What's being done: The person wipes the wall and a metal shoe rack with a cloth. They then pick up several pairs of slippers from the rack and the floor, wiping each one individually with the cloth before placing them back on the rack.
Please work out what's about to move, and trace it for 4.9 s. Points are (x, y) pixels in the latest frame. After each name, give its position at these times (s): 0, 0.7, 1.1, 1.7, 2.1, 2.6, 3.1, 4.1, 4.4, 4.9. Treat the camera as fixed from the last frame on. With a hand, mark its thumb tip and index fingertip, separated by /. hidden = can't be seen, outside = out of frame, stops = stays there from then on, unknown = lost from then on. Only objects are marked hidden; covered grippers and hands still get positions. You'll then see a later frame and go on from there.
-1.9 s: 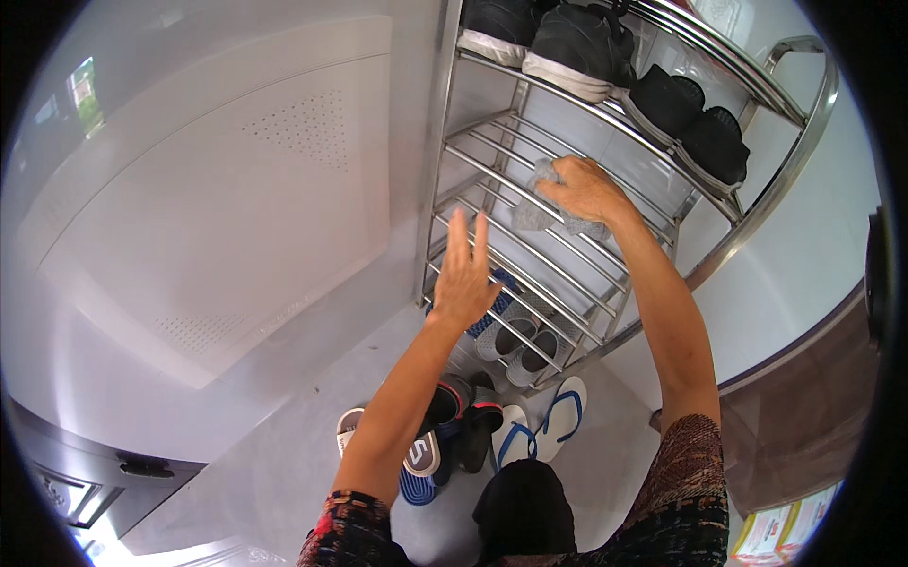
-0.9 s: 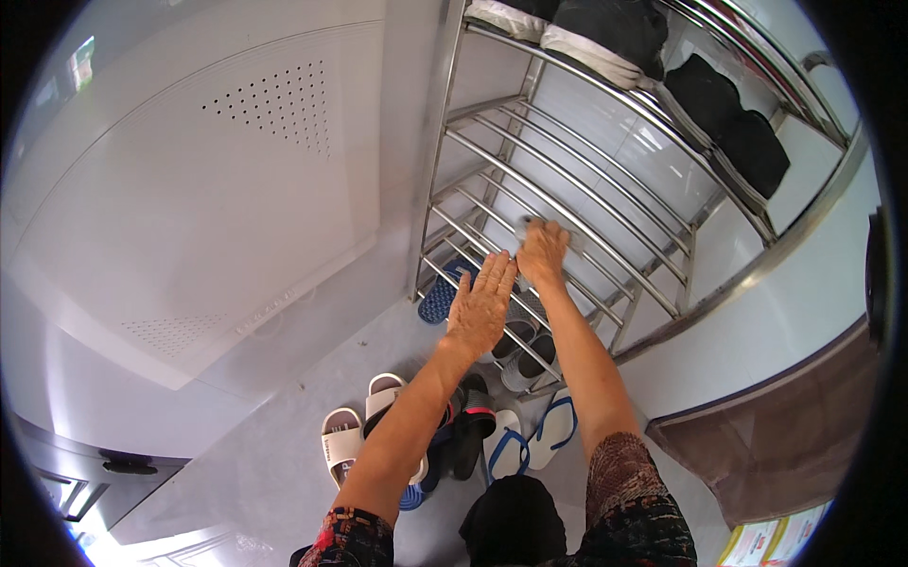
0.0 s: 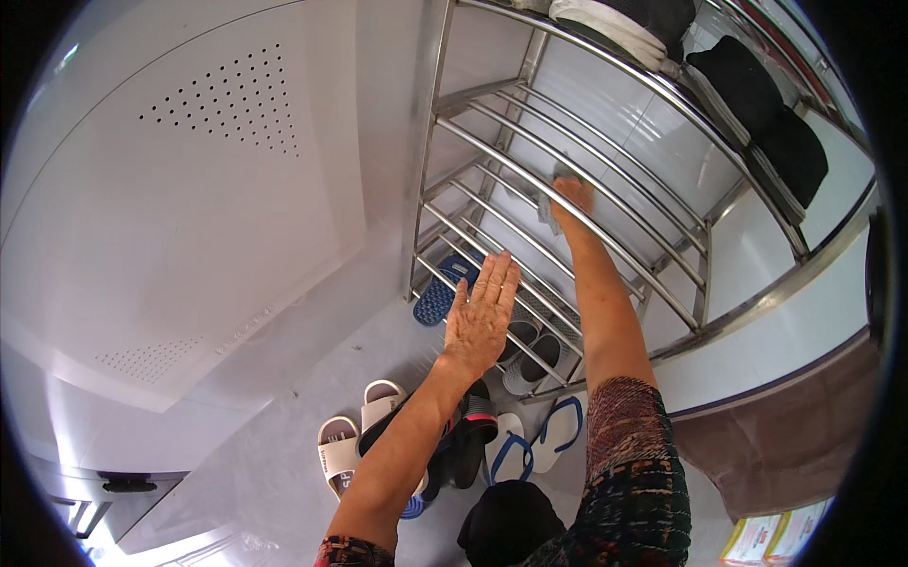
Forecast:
gray cleaning cloth: (555, 198) (473, 185) (467, 202) (544, 372) (579, 365) (615, 357) (692, 281) (569, 410) (581, 348) (561, 268)
right hand: (557, 190)/(558, 194) (494, 177)/(493, 174) (469, 225)/(470, 224) (563, 378)/(566, 370) (665, 301)/(667, 282) (630, 345)/(629, 319) (702, 282)/(700, 250) (590, 406)/(585, 399) (588, 344)/(588, 329) (566, 282)/(555, 259)

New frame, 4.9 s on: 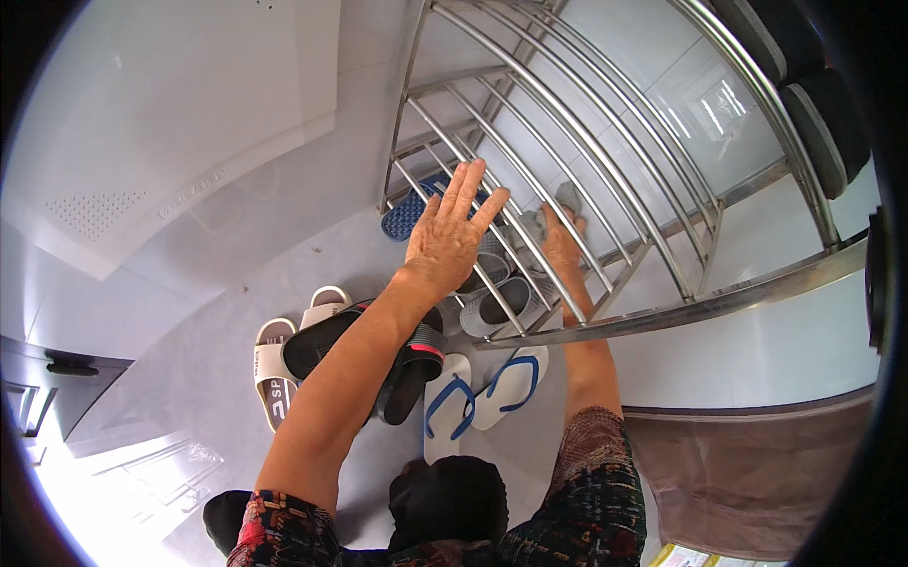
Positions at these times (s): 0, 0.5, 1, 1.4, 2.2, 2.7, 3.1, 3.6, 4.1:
gray cleaning cloth: (550, 215) (556, 303) (482, 275) (466, 213) (513, 171) (417, 162) (413, 193) (482, 277) (385, 311)
black slide slipper with red stripe: (326, 337) (326, 337) (326, 337) (326, 337) (326, 337) (326, 337) (326, 337) (326, 337) (345, 342)
left hand: (462, 237)/(501, 191) (462, 236)/(500, 192) (399, 277)/(395, 224) (342, 324)/(340, 294) (323, 324)/(323, 294) (331, 316)/(336, 289) (326, 323)/(332, 295) (307, 322)/(315, 291) (341, 356)/(332, 314)
right hand: (552, 232)/(546, 204) (564, 328)/(561, 304) (522, 290)/(537, 259) (466, 216)/(474, 200) (529, 179)/(535, 178) (417, 158)/(417, 143) (431, 222)/(421, 201) (498, 312)/(494, 297) (380, 340)/(406, 302)

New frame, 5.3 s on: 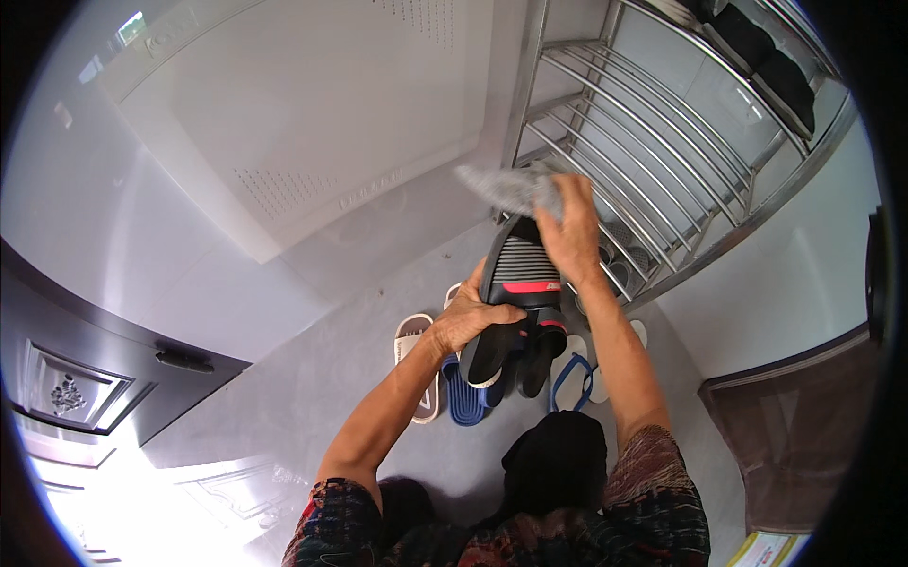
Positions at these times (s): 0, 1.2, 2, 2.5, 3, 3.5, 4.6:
gray cleaning cloth: (514, 190) (487, 267) (524, 209) (505, 247) (519, 185) (509, 216) (542, 247)
black slide slipper with red stripe: (514, 291) (482, 275) (492, 270) (465, 253) (460, 259) (443, 249) (422, 255)
left hand: (524, 314)/(517, 258) (432, 239)/(495, 243) (472, 244)/(483, 235) (453, 226)/(483, 218) (454, 224)/(480, 212) (392, 219)/(423, 192) (483, 246)/(482, 212)
right hand: (542, 208)/(550, 180) (506, 279)/(506, 245) (522, 237)/(534, 206) (497, 282)/(507, 254) (545, 196)/(556, 160) (524, 238)/(532, 214) (552, 263)/(557, 237)

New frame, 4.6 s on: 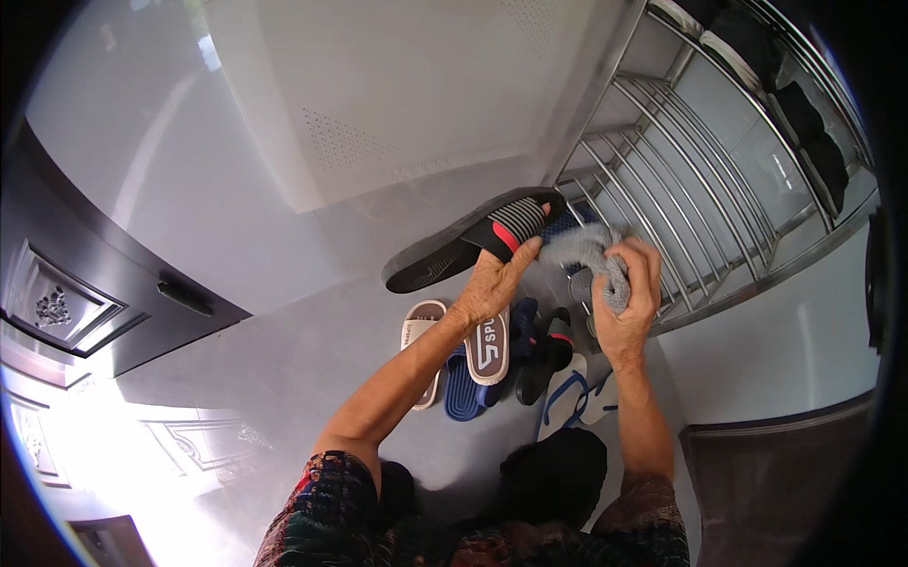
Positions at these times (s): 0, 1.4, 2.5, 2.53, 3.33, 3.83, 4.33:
gray cleaning cloth: (593, 258) (613, 227) (496, 297) (505, 290) (544, 348) (590, 301) (585, 264)
black slide slipper with red stripe: (475, 238) (495, 245) (481, 207) (479, 208) (541, 238) (613, 197) (613, 188)
left hand: (536, 244)/(540, 212) (555, 260)/(565, 241) (455, 189)/(464, 169) (453, 188)/(463, 169) (535, 209)/(553, 201) (584, 271)/(556, 206) (564, 221)/(563, 211)
right hand: (598, 275)/(611, 251) (612, 216)/(624, 194) (496, 320)/(492, 304) (500, 331)/(496, 315) (529, 324)/(532, 311) (592, 266)/(586, 258) (607, 230)/(591, 227)

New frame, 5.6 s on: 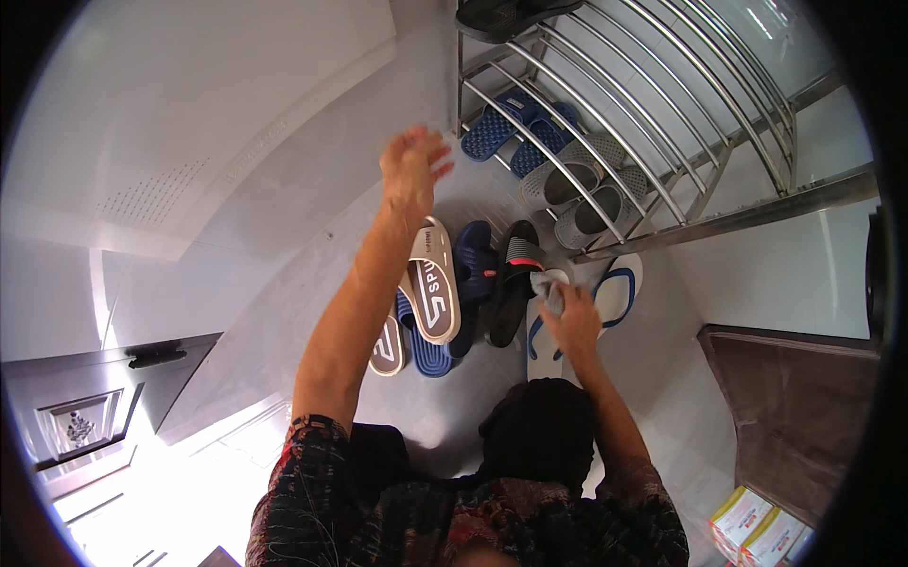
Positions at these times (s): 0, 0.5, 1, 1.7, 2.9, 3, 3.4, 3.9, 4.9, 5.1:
gray cleaning cloth: (548, 289) (544, 253) (526, 221) (456, 191) (468, 158) (492, 153) (528, 186) (507, 205) (519, 265) (454, 259)
black slide slipper with red stripe: (514, 282) (524, 278) (488, 244) (400, 257) (401, 254) (403, 259) (388, 240) (411, 215) (365, 227) (379, 239)
left hand: (436, 133)/(430, 129) (469, 240)/(471, 242) (498, 236)/(519, 232) (490, 248)/(490, 238) (445, 220)/(449, 218) (446, 221)/(452, 219) (423, 212)/(425, 205) (361, 198)/(397, 173) (414, 212)/(440, 191) (496, 255)/(496, 240)
right hand: (539, 307)/(553, 287) (543, 266)/(552, 243) (518, 233)/(542, 203) (460, 212)/(430, 170) (485, 187)/(452, 156) (505, 179)/(472, 144) (528, 204)/(503, 163) (495, 225)/(492, 185) (524, 281)/(508, 250) (472, 282)/(444, 251)

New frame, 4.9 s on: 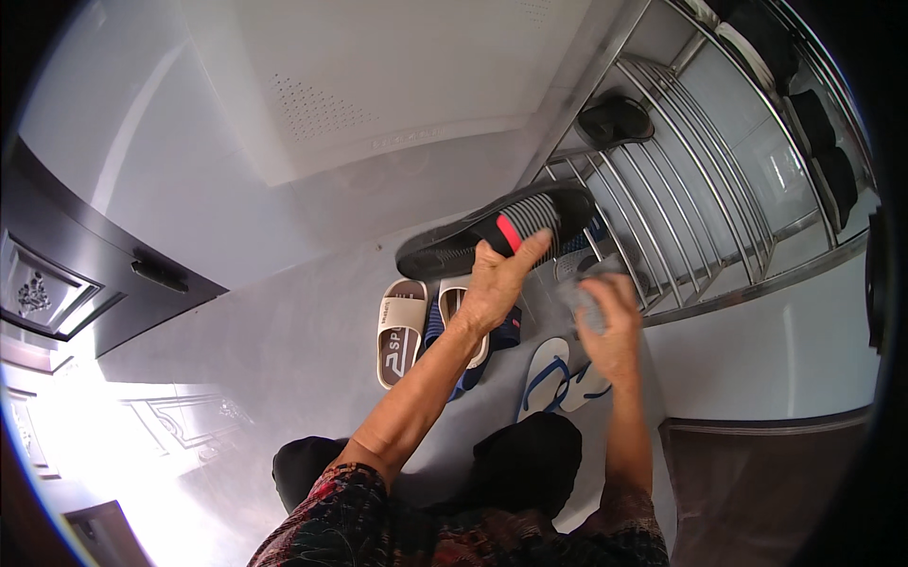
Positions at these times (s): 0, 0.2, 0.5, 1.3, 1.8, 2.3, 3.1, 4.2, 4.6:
gray cleaning cloth: (585, 295) (574, 265) (611, 254) (579, 277) (643, 246) (652, 229) (546, 245) (542, 251) (530, 259)
black slide slipper with red stripe: (494, 231) (492, 246) (512, 261) (526, 259) (583, 267) (553, 262) (533, 240) (514, 233) (518, 226)
left hand: (539, 233)/(550, 228) (573, 283)/(574, 274) (583, 294)/(572, 291) (531, 233)/(576, 239) (566, 262)/(551, 242) (522, 244)/(574, 260) (512, 239)/(540, 240) (493, 229)/(524, 230) (487, 226)/(531, 229)
right hand: (582, 309)/(584, 281) (573, 287)/(579, 255) (605, 266)/(615, 233) (558, 294)/(589, 246) (631, 258)/(655, 226) (623, 244)/(657, 218) (546, 260)/(564, 222) (535, 301)/(547, 261) (527, 318)/(526, 272)

